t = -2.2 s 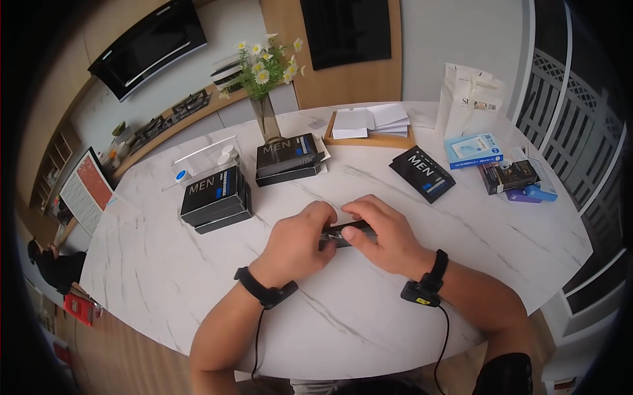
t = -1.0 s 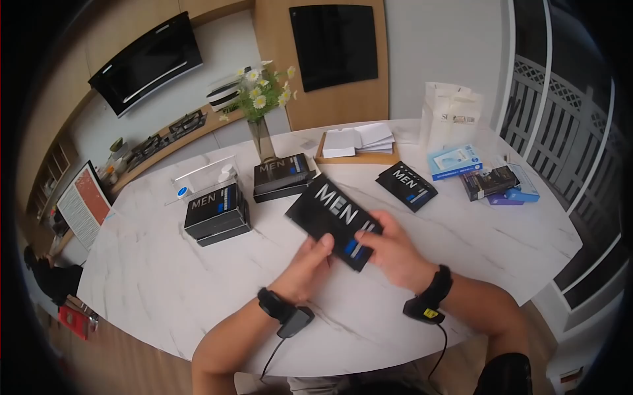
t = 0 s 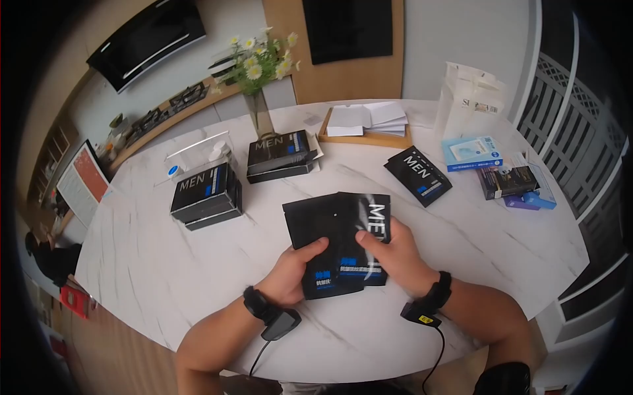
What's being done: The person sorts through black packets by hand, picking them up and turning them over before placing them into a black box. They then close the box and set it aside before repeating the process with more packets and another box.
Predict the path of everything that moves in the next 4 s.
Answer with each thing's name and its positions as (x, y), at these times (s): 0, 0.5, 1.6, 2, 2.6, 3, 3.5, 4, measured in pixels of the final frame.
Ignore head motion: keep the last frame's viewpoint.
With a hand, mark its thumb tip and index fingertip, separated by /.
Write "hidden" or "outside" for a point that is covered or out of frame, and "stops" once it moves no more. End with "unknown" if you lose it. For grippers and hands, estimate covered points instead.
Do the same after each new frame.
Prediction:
left hand: (326, 240)/(337, 235) (318, 230)/(337, 231) (309, 226)/(330, 227) (319, 231)/(333, 230) (315, 225)/(335, 224) (320, 229)/(335, 226) (338, 246)/(329, 216) (319, 239)/(313, 219)
right hand: (359, 233)/(359, 226) (354, 241)/(352, 239) (365, 232)/(363, 222) (359, 246)/(352, 233) (368, 236)/(359, 219) (366, 236)/(359, 217) (362, 250)/(354, 231) (375, 245)/(374, 191)

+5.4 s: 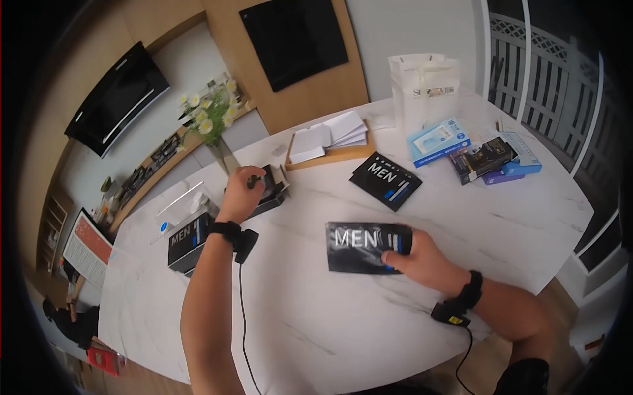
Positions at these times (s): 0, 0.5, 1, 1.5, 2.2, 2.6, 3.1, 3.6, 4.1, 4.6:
stack of black MEN packets: (369, 248) (368, 252) (379, 236) (374, 236) (368, 269) (380, 266) (368, 264) (333, 248) (347, 259) (344, 272)
black MEN box: (254, 186) (267, 184) (279, 246) (289, 270) (295, 277) (318, 273) (328, 276) (335, 269) (347, 274) (344, 280)
left hand: (259, 184)/(262, 175) (288, 193)/(274, 170) (303, 273)/(298, 207) (324, 295)/(311, 223) (340, 306)/(345, 248) (336, 312)/(330, 235) (355, 298)/(345, 242) (367, 290)/(292, 232) (353, 287)/(306, 254) (307, 276)/(287, 245)
right hand: (385, 258)/(379, 241) (385, 260)/(380, 237) (398, 246)/(389, 227) (393, 248)/(386, 233) (384, 277)/(372, 258) (381, 277)/(380, 242) (365, 286)/(373, 243) (373, 288)/(375, 257) (378, 277)/(388, 241) (378, 280)/(383, 238)

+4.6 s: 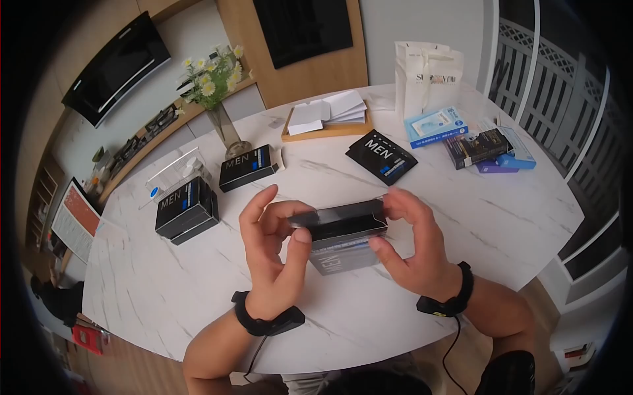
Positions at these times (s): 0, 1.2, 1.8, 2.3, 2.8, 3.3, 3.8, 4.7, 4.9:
black MEN box: (341, 237) (345, 241) (293, 260) (212, 261) (198, 257) stops
black MEN box: (248, 167) (248, 167) (248, 167) (248, 167) (247, 165) (263, 190) (274, 212) (266, 208) (266, 208)
stack of black MEN packets: (382, 157) (382, 157) (382, 157) (382, 157) (382, 157) (382, 157) (379, 157) (331, 234) (336, 229)
left hand: (305, 229)/(285, 197) (317, 241)/(327, 216) (342, 276)/(334, 217) (244, 278)/(245, 254) (270, 203)/(256, 172) (278, 216)/(268, 191) (278, 241)/(271, 201) (317, 243)/(312, 238) (319, 247)/(313, 227)
right hand: (374, 243)/(383, 196) (373, 245)/(379, 220) (356, 257)/(354, 247) (384, 221)/(383, 220) (406, 196)/(412, 176) (406, 192)/(415, 169) (381, 170)/(400, 147) (360, 237)/(353, 189) (365, 244)/(367, 196)

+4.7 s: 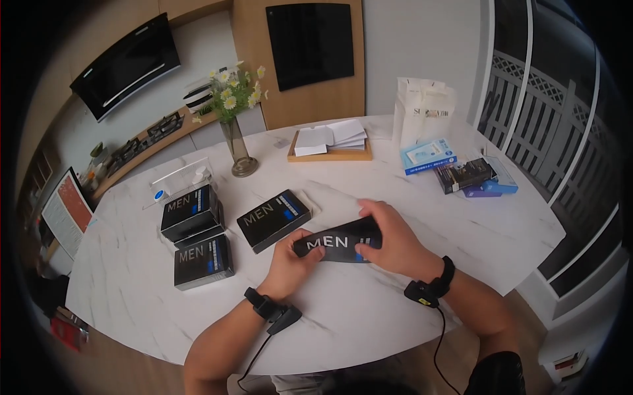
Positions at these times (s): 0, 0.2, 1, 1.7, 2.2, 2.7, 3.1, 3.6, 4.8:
stack of black MEN packets: (338, 243) (342, 240) (343, 240) (343, 239) (343, 245) (343, 248) (347, 248) (347, 233) (351, 249)
left hand: (325, 251)/(320, 246) (327, 255)/(322, 236) (325, 251)/(320, 237) (325, 256)/(314, 225) (322, 259)/(321, 245) (325, 259)/(323, 247) (339, 263)/(336, 251) (340, 251)/(332, 227) (328, 256)/(327, 249)
right hand: (365, 246)/(361, 203) (366, 254)/(369, 213) (369, 246)/(370, 207) (367, 252)/(361, 215) (372, 247)/(366, 212) (374, 251)/(362, 224) (372, 250)/(361, 226) (353, 251)/(354, 230) (374, 252)/(368, 228)

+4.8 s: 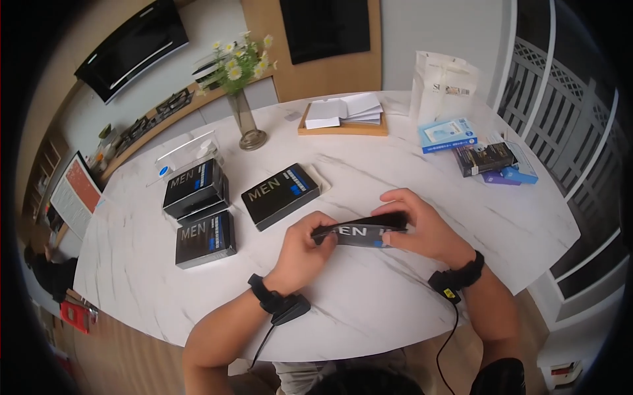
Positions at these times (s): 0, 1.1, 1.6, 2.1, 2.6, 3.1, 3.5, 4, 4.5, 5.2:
stack of black MEN packets: (360, 231) (343, 210) (344, 216) (349, 225) (349, 218) (347, 214) (344, 214) (345, 206) (341, 215) (337, 214)
left hand: (335, 237)/(335, 230) (346, 231)/(340, 207) (347, 239)/(347, 222) (348, 239)/(361, 222) (334, 225)/(352, 220) (334, 233)/(339, 213) (327, 219)/(339, 211) (324, 218)/(329, 209) (330, 222)/(333, 213) (323, 213)/(334, 209)
right hand: (385, 236)/(381, 209) (360, 229)/(359, 218) (358, 230)/(357, 222) (365, 226)/(371, 237) (367, 223)/(364, 228) (380, 216)/(372, 216) (374, 222)/(371, 222) (391, 208)/(389, 197) (379, 215)/(371, 209) (371, 227)/(363, 218)

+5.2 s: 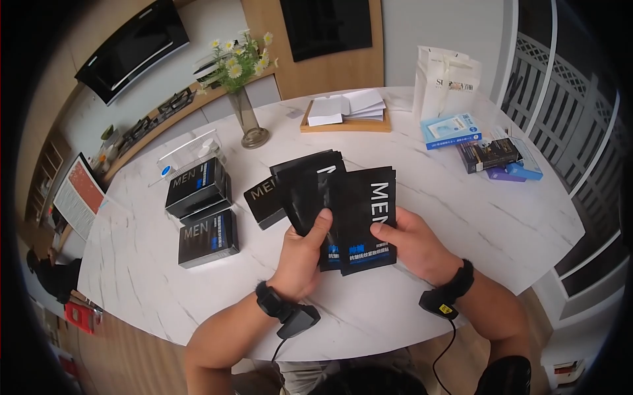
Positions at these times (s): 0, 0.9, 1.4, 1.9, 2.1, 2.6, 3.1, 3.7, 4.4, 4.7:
stack of black MEN packets: (339, 212) (349, 217) (360, 216) (358, 222) (361, 224) (360, 215) (349, 223) (369, 217) (318, 213) (346, 215)
left hand: (326, 211)/(336, 207) (336, 219)/(347, 214) (332, 217)/(359, 219) (355, 243)/(348, 213) (361, 248)/(353, 219) (329, 236)/(333, 215) (327, 236)/(310, 201) (339, 235)/(318, 200) (303, 210)/(308, 192) (305, 217)/(282, 183)
right hand: (375, 225)/(366, 216) (379, 223)/(366, 215) (380, 222)/(369, 207) (374, 235)/(371, 203) (372, 237)/(370, 209) (386, 224)/(397, 184) (382, 228)/(379, 195) (399, 205)/(397, 197) (347, 227)/(350, 188) (388, 213)/(382, 195)

